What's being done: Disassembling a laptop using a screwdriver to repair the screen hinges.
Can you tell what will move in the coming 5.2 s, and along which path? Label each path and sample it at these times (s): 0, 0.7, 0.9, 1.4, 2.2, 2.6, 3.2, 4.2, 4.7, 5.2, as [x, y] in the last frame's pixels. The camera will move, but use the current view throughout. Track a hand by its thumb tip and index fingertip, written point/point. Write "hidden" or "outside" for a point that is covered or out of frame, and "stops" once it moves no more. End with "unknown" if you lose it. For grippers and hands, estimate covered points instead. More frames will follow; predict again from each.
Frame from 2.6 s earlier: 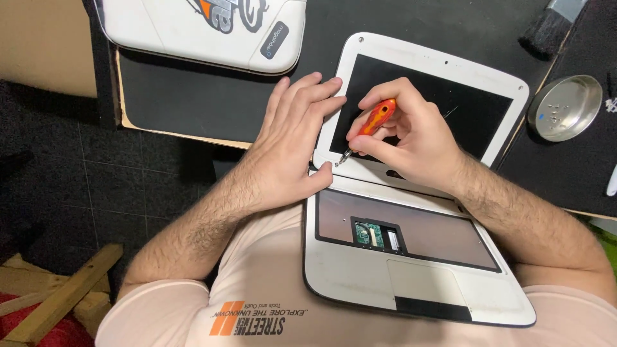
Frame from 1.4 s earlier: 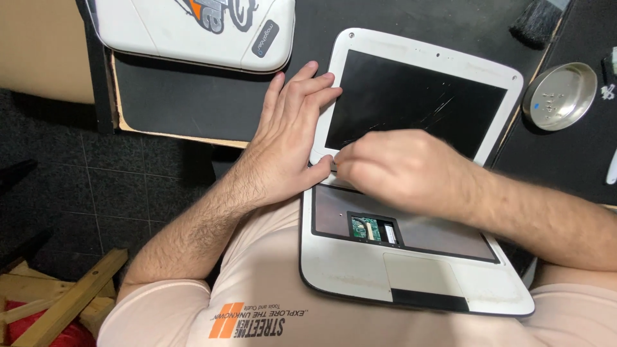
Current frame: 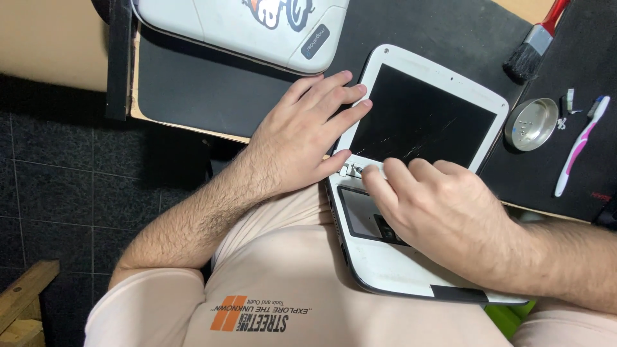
small white and dark gray laptop: [424, 178] [424, 179] [423, 180] [424, 180] [424, 180] [423, 181] [423, 182] [412, 187] [427, 178] [425, 122]
orange and red screwdriver: [366, 173] [364, 170] [369, 169] [366, 170] [365, 170] [372, 168] [365, 170] [560, 221] [542, 217] [518, 180]
left hand: [347, 146]/[368, 106] [347, 146]/[368, 105] [346, 145]/[368, 106] [346, 148]/[368, 105] [345, 149]/[367, 106] [345, 148]/[367, 105] [345, 148]/[367, 106] [317, 157]/[363, 119] [345, 188]/[371, 118] [353, 134]/[343, 104]
right hand: [373, 184]/[389, 188] [376, 177]/[389, 194] [360, 180]/[390, 190] [385, 176]/[391, 192] [375, 179]/[390, 190] [374, 180]/[391, 190] [385, 174]/[390, 196] [510, 225]/[542, 227] [488, 218]/[520, 218] [477, 164]/[501, 183]

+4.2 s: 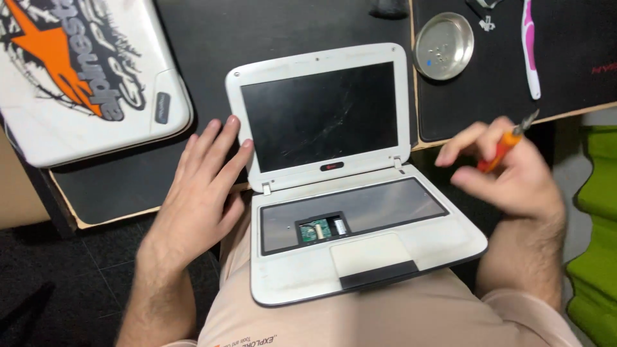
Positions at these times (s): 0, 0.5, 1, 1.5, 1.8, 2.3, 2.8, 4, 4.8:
small white and dark gray laptop: [337, 178] [341, 165] [321, 113] [325, 113] [323, 108] [326, 101] [316, 104] [319, 94] [317, 102]
orange and red screwdriver: [506, 144] [493, 145] [458, 116] [457, 141] [450, 135] [444, 116] [433, 129] [512, 71] outside
round metal screw dish: [443, 46] [443, 46] [443, 46] [443, 46] [443, 46] [443, 46] [443, 46] [443, 46] outside
left hand: [236, 193]/[251, 145] [267, 210]/[251, 143] [257, 159]/[230, 141] [290, 180]/[268, 136] [296, 156]/[269, 106] [303, 123]/[259, 64] [291, 156]/[249, 102] [309, 184]/[342, 104] [359, 172]/[338, 82]
right hand: [459, 169]/[490, 158] [436, 171]/[474, 155] [409, 120]/[443, 126] [402, 155]/[440, 151] [397, 150]/[434, 142] [396, 130]/[429, 120] [383, 137]/[416, 129] [466, 87]/[497, 64] [373, 27]/outside

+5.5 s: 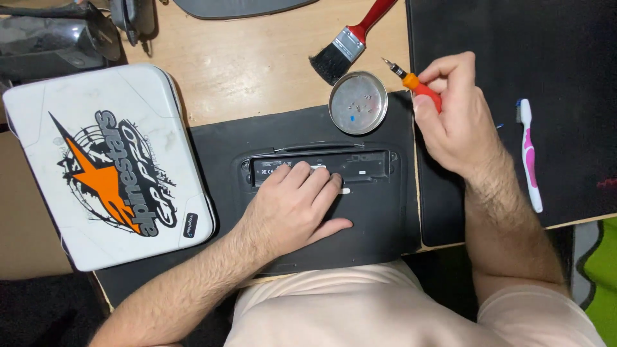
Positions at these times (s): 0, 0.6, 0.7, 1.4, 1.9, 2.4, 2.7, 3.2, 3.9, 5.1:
orange and red screwdriver: [415, 85] [391, 100] [387, 101] [396, 128] [396, 132] [393, 135] [401, 142] [402, 148] [401, 157] [390, 161]
left hand: [355, 223]/[331, 181] [345, 216]/[331, 179] [345, 215]/[330, 179] [343, 185]/[333, 175] [354, 198]/[340, 170] [346, 168]/[347, 163] [346, 168]/[344, 165] [350, 173]/[343, 164] [361, 197]/[351, 161] [364, 198]/[352, 158]
right hand: [422, 96]/[428, 77] [368, 99]/[378, 92] [366, 99]/[376, 92] [374, 128]/[388, 120] [376, 128]/[392, 120] [376, 133]/[389, 125] [385, 140]/[399, 130] [384, 148]/[400, 137] [381, 152]/[406, 148] [365, 154]/[389, 158]

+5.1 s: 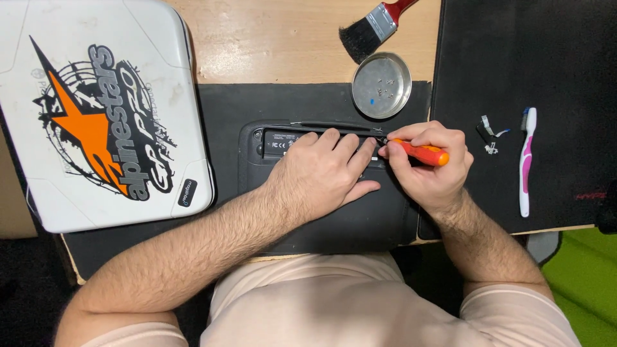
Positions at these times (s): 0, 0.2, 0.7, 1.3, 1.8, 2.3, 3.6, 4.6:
left hand: [377, 185]/[369, 144] [377, 185]/[369, 143] [376, 184]/[370, 144] [377, 184]/[370, 142] [376, 182]/[370, 143] [377, 182]/[372, 143] [376, 181]/[370, 143] [356, 185]/[353, 148]
right hand: [387, 140]/[413, 147] [388, 139]/[414, 145] [391, 136]/[417, 142] [386, 141]/[417, 135] [392, 148]/[418, 146] [391, 148]/[426, 148] [392, 148]/[425, 156] [385, 145]/[414, 148]

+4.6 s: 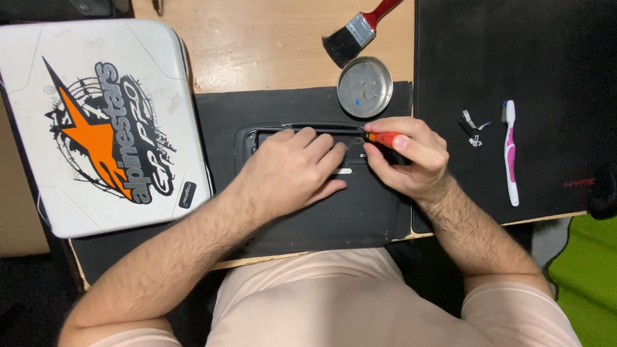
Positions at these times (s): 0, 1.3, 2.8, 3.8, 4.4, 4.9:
orange and red screwdriver: [386, 139] [404, 93] [350, 133] [322, 143] [322, 144] [320, 149]
left hand: [345, 182]/[340, 147] [314, 155]/[299, 156] [314, 155]/[293, 149] [315, 175]/[290, 145] stops
right hand: [368, 142]/[392, 140] [389, 96]/[435, 79] [343, 138]/[377, 126] [315, 150]/[338, 146] [314, 151]/[339, 147] [310, 150]/[317, 153]

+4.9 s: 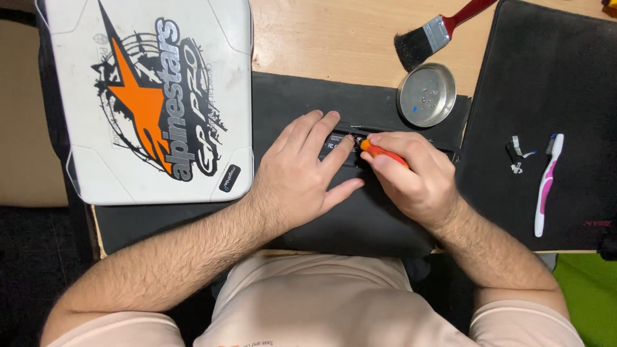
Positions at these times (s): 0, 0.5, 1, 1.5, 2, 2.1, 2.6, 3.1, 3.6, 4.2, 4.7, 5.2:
orange and red screwdriver: [382, 154] [358, 143] [363, 141] [355, 144] [354, 142] [353, 140] [355, 140] [354, 135] [355, 136] [361, 136] [358, 135] [356, 134]
right hand: [366, 152]/[383, 159] [365, 143]/[383, 167] [360, 144]/[391, 153] [375, 147]/[357, 132] [365, 142]/[370, 140] [371, 139]/[376, 151] [375, 136]/[384, 154] [355, 137]/[385, 152] [387, 136]/[382, 157] [371, 135]/[387, 146] [375, 136]/[388, 152] [358, 136]/[384, 145]

